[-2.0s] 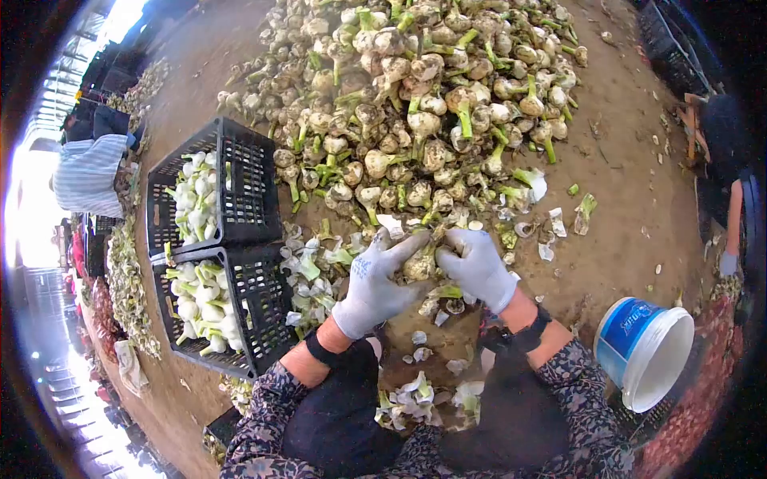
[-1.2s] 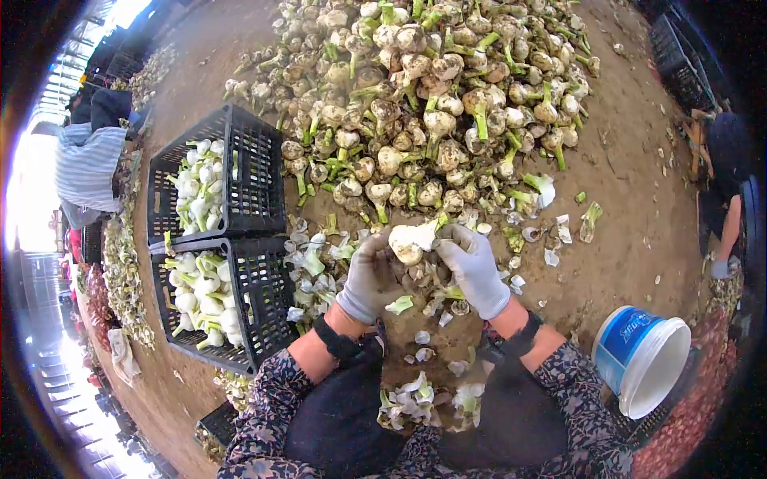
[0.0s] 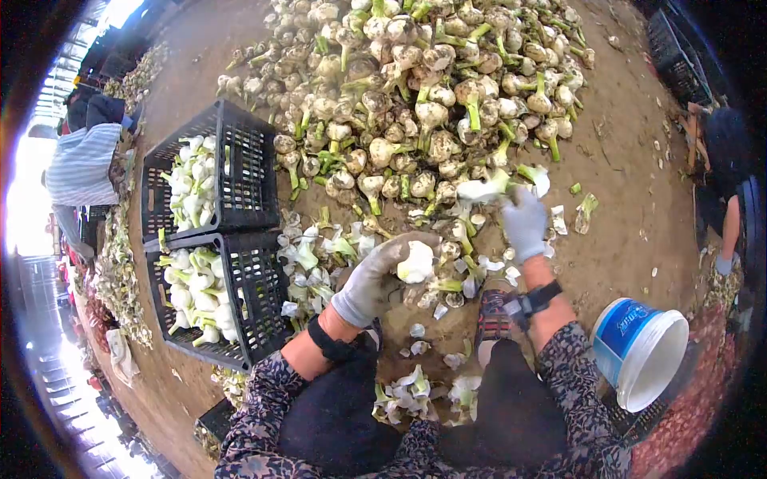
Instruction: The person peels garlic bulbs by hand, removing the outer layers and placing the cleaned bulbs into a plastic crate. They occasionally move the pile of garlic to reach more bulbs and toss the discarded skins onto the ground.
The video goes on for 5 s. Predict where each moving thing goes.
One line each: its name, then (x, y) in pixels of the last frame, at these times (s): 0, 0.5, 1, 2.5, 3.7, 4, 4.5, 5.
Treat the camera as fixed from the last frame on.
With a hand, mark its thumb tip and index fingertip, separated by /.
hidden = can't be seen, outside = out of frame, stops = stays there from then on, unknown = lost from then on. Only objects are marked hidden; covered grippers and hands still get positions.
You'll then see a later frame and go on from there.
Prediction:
garlic bulb with short green stem: (415, 262) (412, 248) (413, 264) (402, 255) (390, 253) (397, 266) (408, 287) (416, 296)
left hand: (402, 244)/(430, 240) (405, 237)/(416, 231) (408, 256)/(420, 250) (409, 253)/(386, 214) (378, 238)/(383, 208) (375, 241)/(376, 217) (430, 256)/(427, 233) (440, 269)/(436, 241)
right hand: (500, 203)/(505, 189) (434, 255)/(438, 247) (437, 240)/(446, 237) (424, 262)/(432, 255) (451, 264)/(458, 253) (443, 268)/(441, 253) (443, 246)/(430, 231) (460, 257)/(451, 240)

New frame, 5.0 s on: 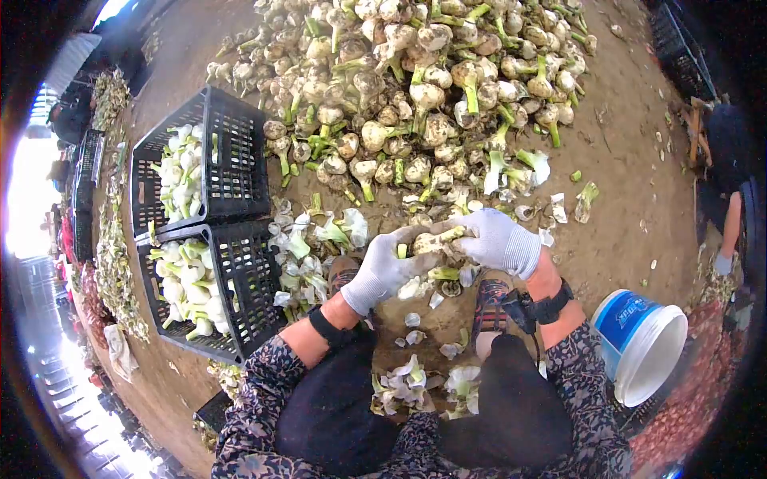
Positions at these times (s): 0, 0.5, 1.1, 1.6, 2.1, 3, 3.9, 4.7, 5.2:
garlic bulb with short green stem: (410, 287) (405, 278) (386, 275) (391, 284) (404, 277) (379, 281) (398, 263) (394, 282) (390, 279)
garlic bulb with slender green stem: (428, 244) (416, 230) (406, 222) (422, 234) (419, 229) (404, 236) (417, 231) (408, 233) (395, 231)
left hand: (436, 259)/(431, 229) (424, 237)/(417, 216) (390, 229)/(406, 219) (409, 241)/(418, 224) (430, 241)/(418, 215) (377, 203)/(426, 228) (406, 218)/(408, 209) (401, 248)/(415, 218) (406, 246)/(398, 212)
right hand: (457, 246)/(447, 228) (442, 233)/(436, 226) (473, 222)/(456, 208) (443, 227)/(438, 220) (442, 220)/(441, 216) (432, 229)/(426, 226) (439, 213)/(443, 202) (465, 215)/(464, 209) (414, 245)/(413, 219)

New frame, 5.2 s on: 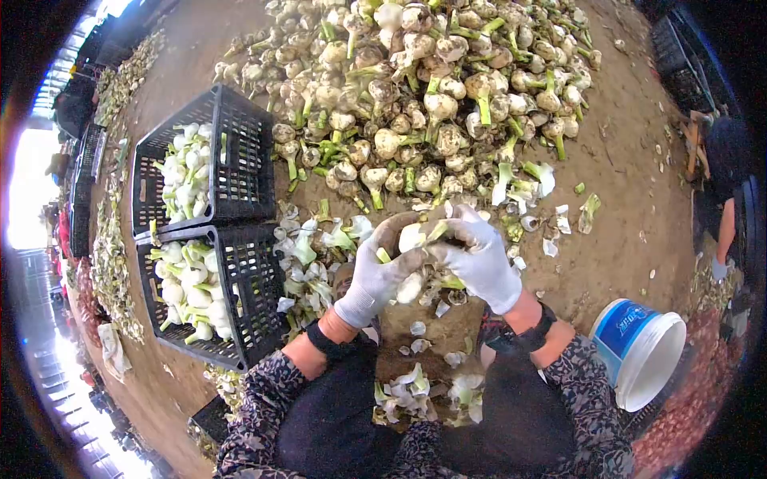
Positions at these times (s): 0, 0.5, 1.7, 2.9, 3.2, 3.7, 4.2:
garlic bulb with short green stem: (407, 286) (400, 290) (382, 261) hidden hidden hidden hidden
garlic bulb with slender green stem: (413, 238) (426, 253) (387, 225) hidden hidden hidden hidden
small garlic bulb with green stem: hidden hidden hidden (433, 239) (413, 241) (412, 257) (425, 253)
left hand: (425, 253)/(415, 219) (427, 271)/(434, 233) (358, 212)/(385, 210) (411, 274)/(424, 261) (413, 242)/(413, 226) (417, 274)/(417, 229) (442, 272)/(419, 217)
right hand: (432, 252)/(432, 227) (447, 217)/(436, 219) (449, 254)/(450, 234) (473, 257)/(476, 242) (474, 247)/(469, 216) (436, 255)/(430, 252) (441, 247)/(437, 236)

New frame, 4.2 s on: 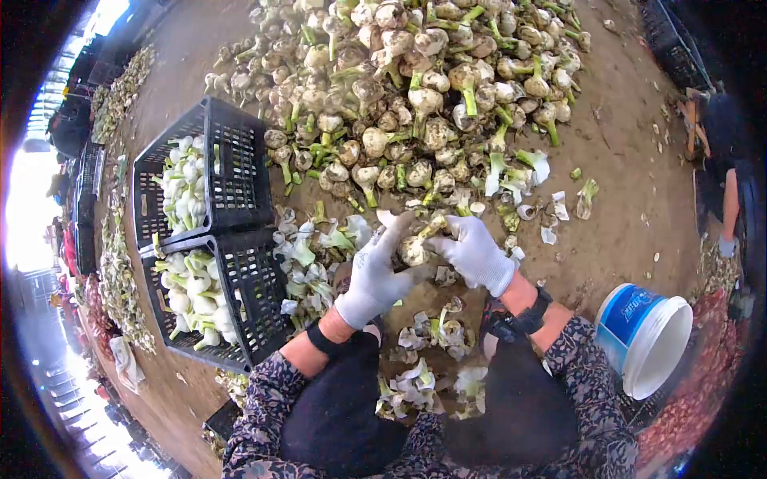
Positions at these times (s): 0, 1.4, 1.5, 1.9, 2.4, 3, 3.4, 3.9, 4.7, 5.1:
small garlic bulb with green stem: (415, 249) (418, 229) (415, 234) (414, 239) (419, 249) (427, 261) (438, 268) (440, 252) (432, 265) (442, 269)
left hand: (432, 267)/(406, 214) (405, 221)/(415, 204) (415, 227)/(416, 207) (426, 253)/(432, 242) (422, 256)/(427, 224) (437, 271)/(438, 228) (446, 286)/(445, 223) (448, 271)/(437, 213) (452, 265)/(419, 203) (448, 269)/(429, 203)
right hand: (430, 243)/(427, 232) (423, 269)/(423, 255) (422, 274)/(421, 260) (456, 250)/(446, 248) (479, 243)/(489, 218) (465, 222)/(473, 197) (463, 217)/(469, 201) (493, 203)/(504, 185) (432, 261)/(438, 239) (482, 230)/(476, 221)

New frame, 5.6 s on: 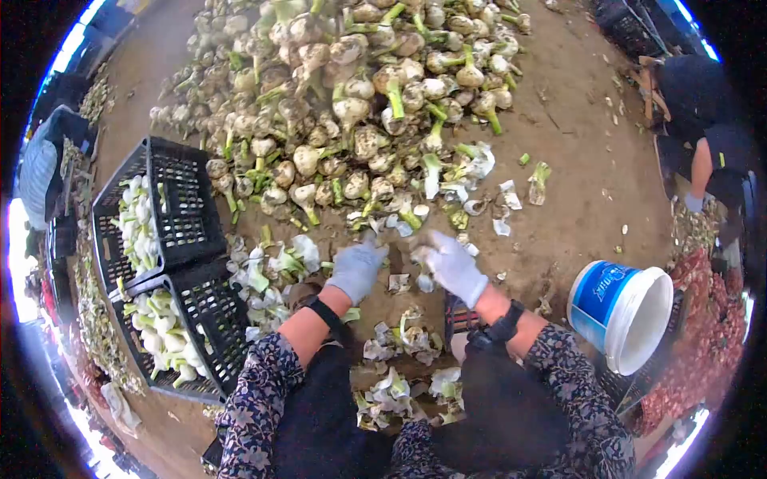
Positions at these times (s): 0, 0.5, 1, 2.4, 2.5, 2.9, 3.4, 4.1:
small garlic bulb with green stem: (369, 287) (355, 293) hidden (339, 287) (339, 289) (338, 302) (345, 314) (339, 315)
garlic bulb with long pale stem: hidden (362, 252) (347, 274) (339, 249) (341, 250) (354, 266) (367, 285) (363, 288)
left hand: (370, 266)/(385, 248) (373, 268)/(366, 230) (361, 290)/(342, 251) (332, 248)/(335, 225) (339, 258)/(341, 231) (343, 274)/(364, 249) (353, 299)/(378, 262) (363, 298)/(372, 267)
right hand: (419, 250)/(418, 246) (383, 251)/(372, 229) (377, 263)/(357, 253) (364, 257)/(355, 244) (382, 245)/(376, 233) (424, 228)/(416, 194) (398, 224)/(392, 215) (380, 284)/(387, 278)

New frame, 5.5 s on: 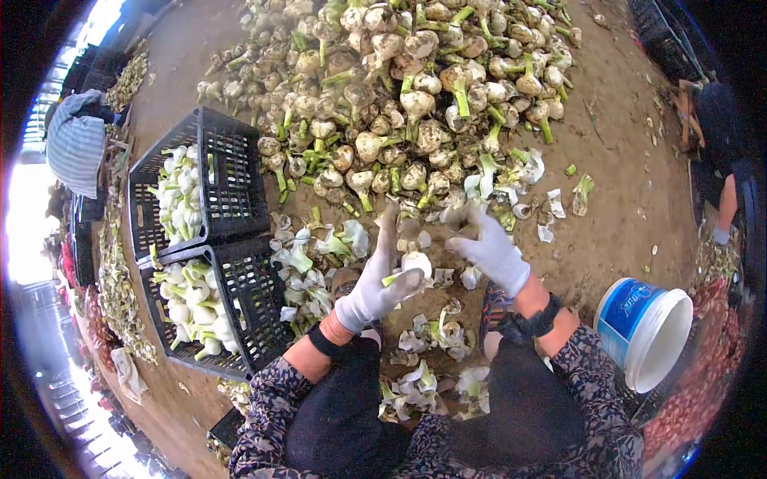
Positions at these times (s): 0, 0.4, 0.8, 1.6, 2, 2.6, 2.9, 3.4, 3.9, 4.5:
muddy garlic bulb with green stem: hidden (407, 209) (407, 209) (407, 209) (407, 223) (407, 238) (413, 226) (413, 227) (409, 232) (401, 227)
left hand: (419, 272)/(393, 209) (416, 270)/(380, 207) (414, 267)/(371, 205) (340, 202)/(341, 179) (418, 227)/(415, 207) (411, 234)/(405, 223) (407, 216)/(409, 201) (434, 248)/(412, 207) (425, 252)/(401, 211) (411, 239)/(393, 199)
right hand: (452, 234)/(454, 225) (432, 256)/(425, 245) (418, 245)/(432, 245) (403, 327)/(392, 307) (498, 228)/(505, 215) (454, 246)/(455, 221) (432, 232)/(417, 212) (434, 232)/(422, 223) (453, 235)/(436, 212) (460, 228)/(446, 212)

